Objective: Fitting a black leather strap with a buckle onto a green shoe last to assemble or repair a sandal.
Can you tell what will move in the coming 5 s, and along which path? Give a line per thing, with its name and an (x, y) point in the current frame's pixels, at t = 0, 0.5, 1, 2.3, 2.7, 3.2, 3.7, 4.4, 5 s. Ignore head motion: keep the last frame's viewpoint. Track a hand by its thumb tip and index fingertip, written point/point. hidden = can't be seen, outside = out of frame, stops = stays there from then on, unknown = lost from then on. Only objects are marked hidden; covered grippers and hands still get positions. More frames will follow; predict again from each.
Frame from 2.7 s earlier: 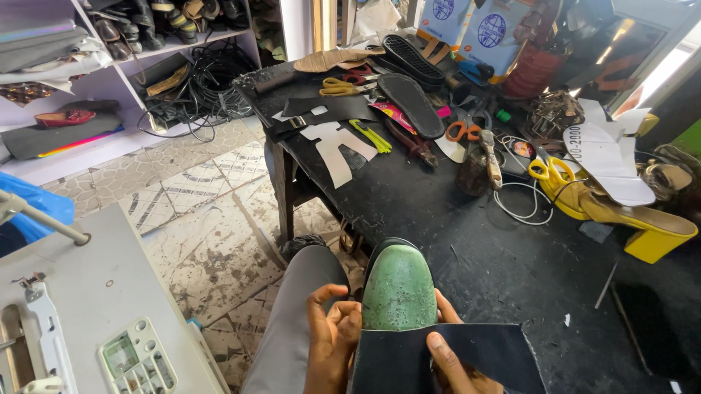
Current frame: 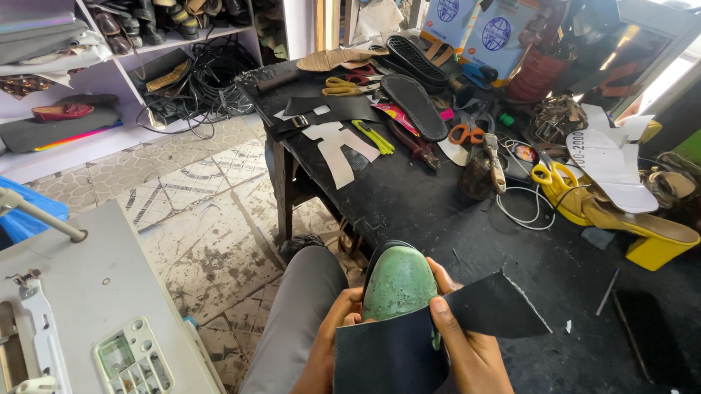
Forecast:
green shoe last with black sole: (399, 306) (396, 305) (401, 321) (401, 324) (402, 332) (404, 333) (400, 330) (403, 332) (408, 334)
black leather strap with buckle: (422, 339) (412, 330) (415, 330) (413, 331) (407, 326) (410, 324) (403, 320) (407, 318) (406, 324)
right hand: (439, 295)/(430, 266) (427, 284)/(424, 255) (422, 283)/(421, 250) (416, 281)/(415, 255) (426, 288)/(422, 278) (442, 297)/(434, 284) (435, 298)/(428, 286) (442, 301)/(433, 299) (443, 306)/(434, 285)

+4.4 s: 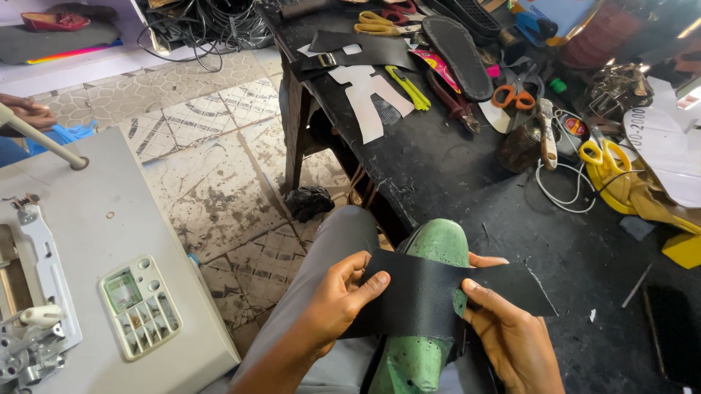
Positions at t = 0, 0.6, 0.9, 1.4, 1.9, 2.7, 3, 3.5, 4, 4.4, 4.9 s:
green shoe last with black sole: (425, 311) (432, 315) (436, 316) (435, 313) (435, 305) (438, 307) (433, 301) (428, 297) (410, 298) (412, 300) (408, 305)
black leather strap with buckle: (433, 298) (435, 306) (438, 312) (436, 305) (439, 306) (436, 307) (436, 302) (433, 294) (424, 284) (426, 283) (419, 276)
left hand: (384, 274)/(381, 275) (390, 281)/(392, 284) (393, 290)/(385, 294) (388, 271)/(384, 276) (391, 275)/(376, 284) (391, 268)/(379, 277) (391, 266)/(385, 274) (389, 263)/(390, 270) (374, 264)/(400, 268) stops
right hand: (474, 284)/(462, 280) (477, 291)/(466, 266) (484, 299)/(475, 273) (480, 298)/(475, 274) (475, 301)/(471, 284) (478, 299)/(481, 280) (470, 293)/(475, 274) (461, 281)/(466, 262) (440, 272)/(446, 257) (440, 272)/(448, 256) (434, 263)/(443, 245)

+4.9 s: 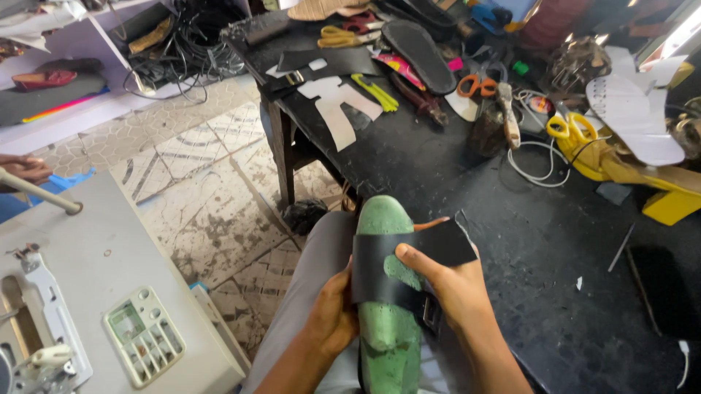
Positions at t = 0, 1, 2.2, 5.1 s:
green shoe last with black sole: (387, 293) (397, 304) (382, 303) (387, 290)
black leather strap with buckle: (394, 265) (405, 281) (390, 316) (396, 314)
left hand: (352, 257)/(377, 257) (355, 269)/(386, 268) (340, 334)/(359, 328) unknown
right hand: (401, 250)/(411, 232) (414, 264)/(422, 244) (434, 297)/(436, 295) (456, 282)/(454, 285)

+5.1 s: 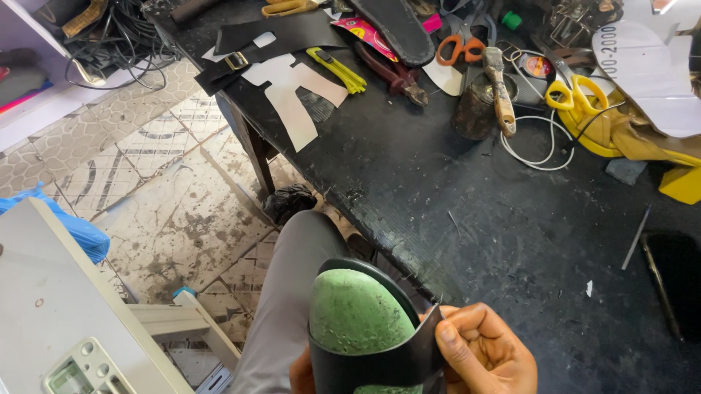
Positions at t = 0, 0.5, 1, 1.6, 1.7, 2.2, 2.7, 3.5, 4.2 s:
green shoe last with black sole: (366, 337) (370, 335) (376, 328) (387, 328) (386, 329) (383, 326) (395, 334) (392, 335) (399, 333)
right hand: (447, 322)/(445, 326) (445, 318)/(444, 319) (441, 309)/(437, 310) (456, 319)/(445, 307) (456, 320)/(446, 308) (452, 315)/(441, 310) (450, 324)/(436, 301) (469, 312)/(452, 308) (468, 315)/(457, 307)

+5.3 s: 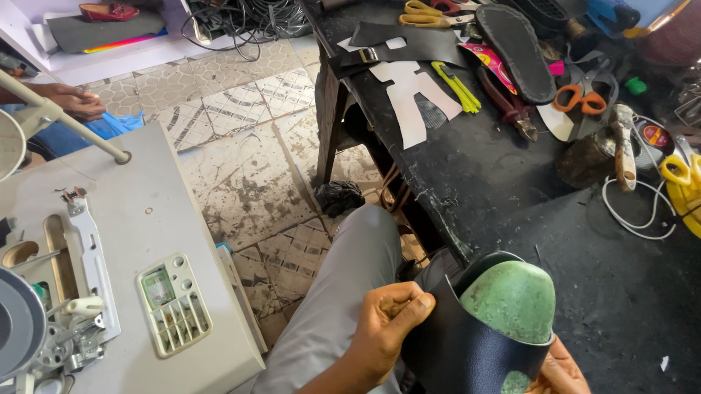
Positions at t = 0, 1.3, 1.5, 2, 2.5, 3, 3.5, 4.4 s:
green shoe last with black sole: (498, 328) (495, 327) (493, 323) (461, 320) (462, 317) (466, 317) (447, 325) (453, 328)
black leather strap with buckle: (471, 352) (471, 351) (475, 348) (463, 333) (472, 339) (473, 343) (456, 355) (460, 364)
left hand: (429, 299)/(421, 324) (435, 300)/(424, 322) (438, 297)/(430, 314) (418, 286)/(443, 286) (421, 290)/(451, 304) (425, 290)/(456, 303) (398, 303)/(414, 314) (417, 296)/(443, 304)
right hand: (542, 348)/(530, 322) (543, 350)/(529, 326) (541, 341)/(524, 325) (549, 329)/(547, 327) (579, 347)/(580, 355) (566, 337)/(565, 340) (556, 339)/(552, 341) (540, 349)/(540, 355)

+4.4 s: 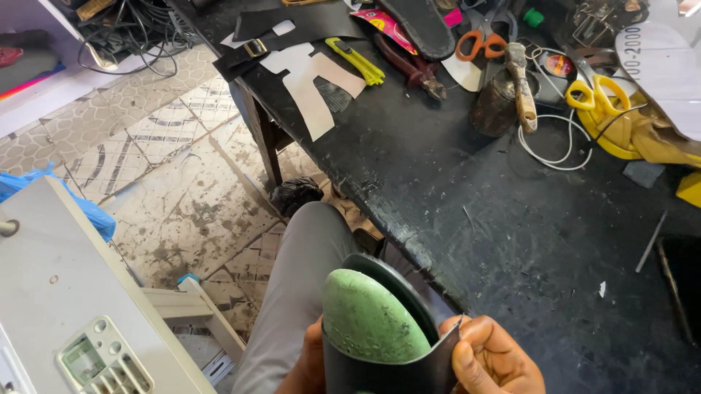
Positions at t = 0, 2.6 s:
black leather strap with buckle: (386, 375) (377, 350)
left hand: (337, 310)/(370, 309) (337, 376)/(337, 355)
right hand: (459, 340)/(460, 346) (453, 324)/(446, 322)

